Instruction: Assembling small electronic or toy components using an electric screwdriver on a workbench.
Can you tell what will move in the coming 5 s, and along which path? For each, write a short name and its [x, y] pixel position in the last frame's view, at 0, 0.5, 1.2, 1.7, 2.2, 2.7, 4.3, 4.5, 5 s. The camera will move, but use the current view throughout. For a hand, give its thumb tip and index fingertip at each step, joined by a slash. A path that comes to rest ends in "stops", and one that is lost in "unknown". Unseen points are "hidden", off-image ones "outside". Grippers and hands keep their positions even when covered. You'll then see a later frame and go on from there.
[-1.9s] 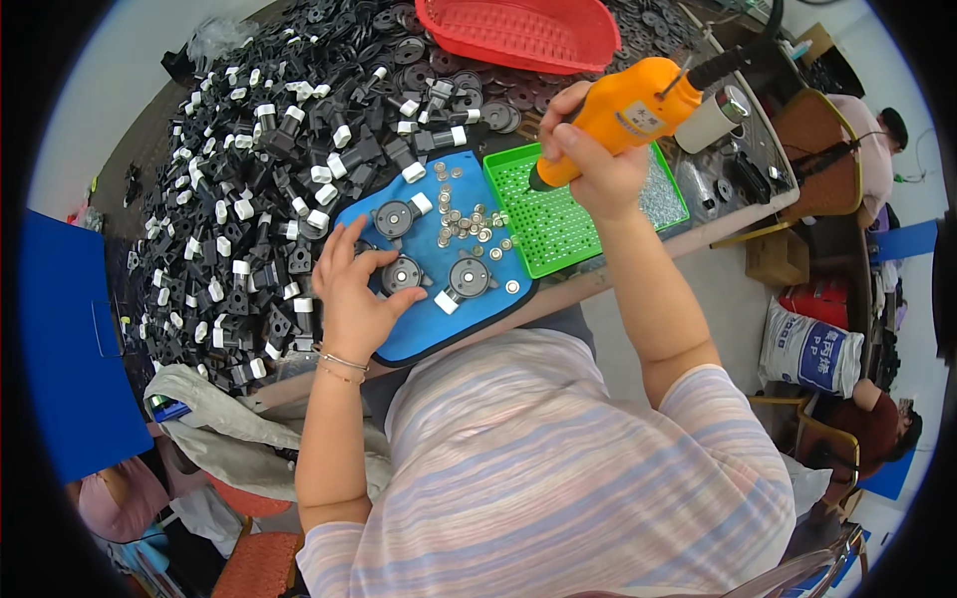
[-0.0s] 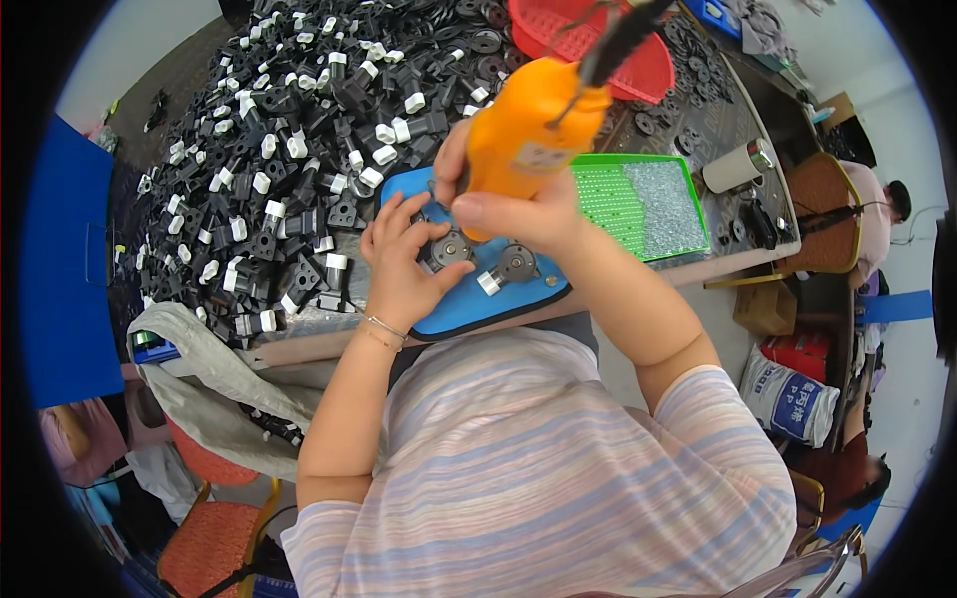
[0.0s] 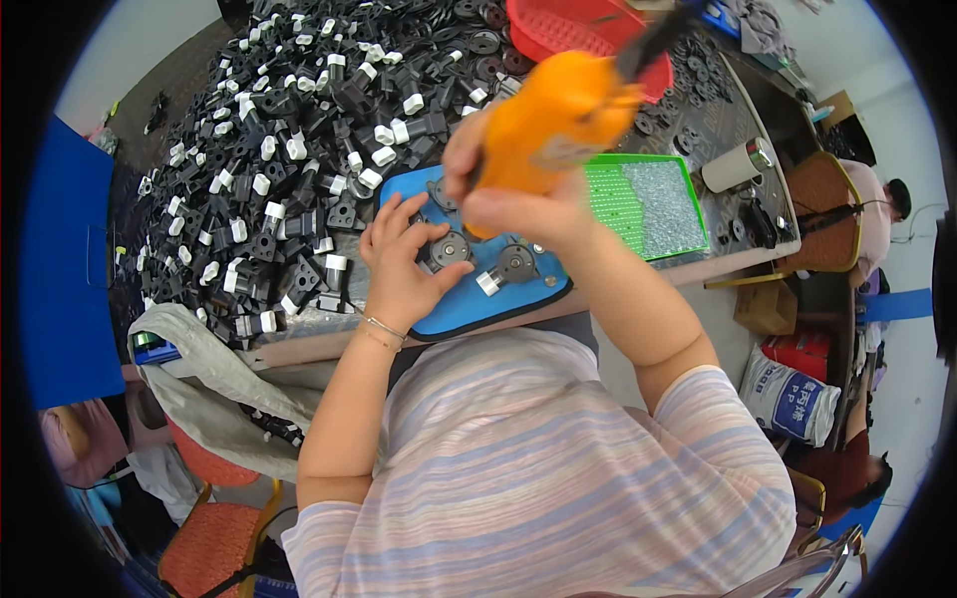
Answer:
orange electric screwdriver: [547, 132] [690, 141] [681, 146] [707, 142] [569, 161] [577, 152] [664, 134] [663, 133] [690, 154]
round black component with white tip: [449, 250] [466, 258] [467, 264] stops
left hand: [464, 270]/[444, 235] [485, 274]/[453, 241] [467, 291]/[458, 238] [479, 287]/[459, 237] [488, 285]/[469, 246] [487, 286]/[470, 249] [483, 285]/[462, 239] stops
right hand: [476, 202]/[473, 155] [637, 135]/[650, 118] [626, 139]/[639, 125] [651, 137]/[661, 114] [470, 217]/[480, 178] [476, 204]/[487, 172] [607, 133]/[621, 112] [608, 133]/[619, 115] [617, 176]/[613, 138]

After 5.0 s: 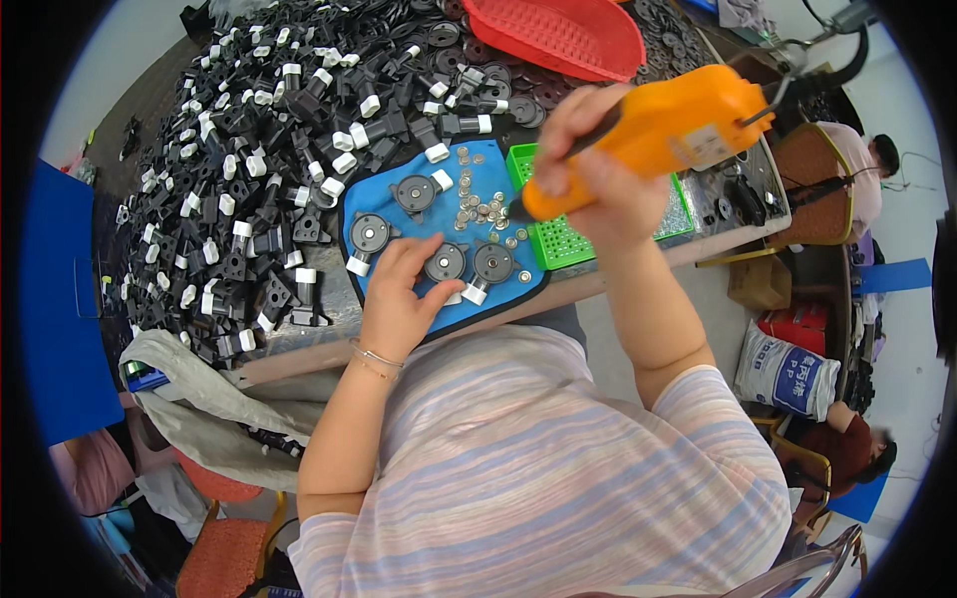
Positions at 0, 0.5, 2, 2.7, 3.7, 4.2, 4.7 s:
orange electric screwdriver: [658, 135] [519, 201] [644, 129] [696, 144] [674, 182] [669, 170] [661, 167]
left hand: [459, 288]/[438, 240] [450, 282]/[440, 252] [492, 289]/[492, 242] [502, 280]/[487, 239] stops
right hand: [575, 165]/[570, 124] [430, 272]/[432, 231] [585, 133]/[596, 107] [616, 162]/[621, 126] [582, 244]/[577, 194] [603, 194]/[605, 160] [600, 189]/[604, 159]

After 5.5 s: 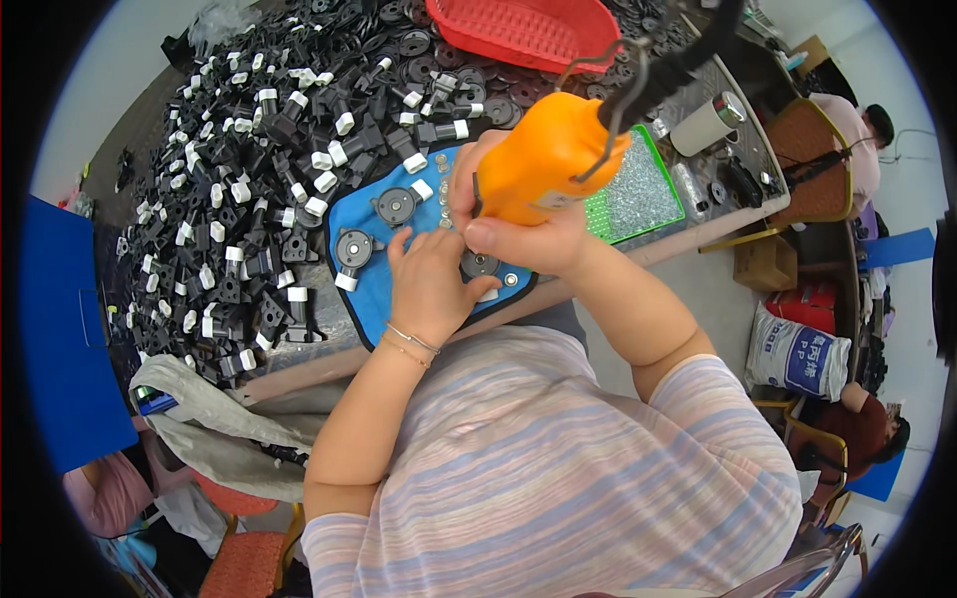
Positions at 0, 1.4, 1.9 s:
orange electric screwdriver: [544, 161] [646, 127] [669, 118]
left hand: [494, 283]/[471, 250] [413, 241]/[394, 198] [411, 243]/[404, 199]
right hand: [464, 230]/[472, 189] [582, 141]/[592, 110] [589, 135]/[593, 100]

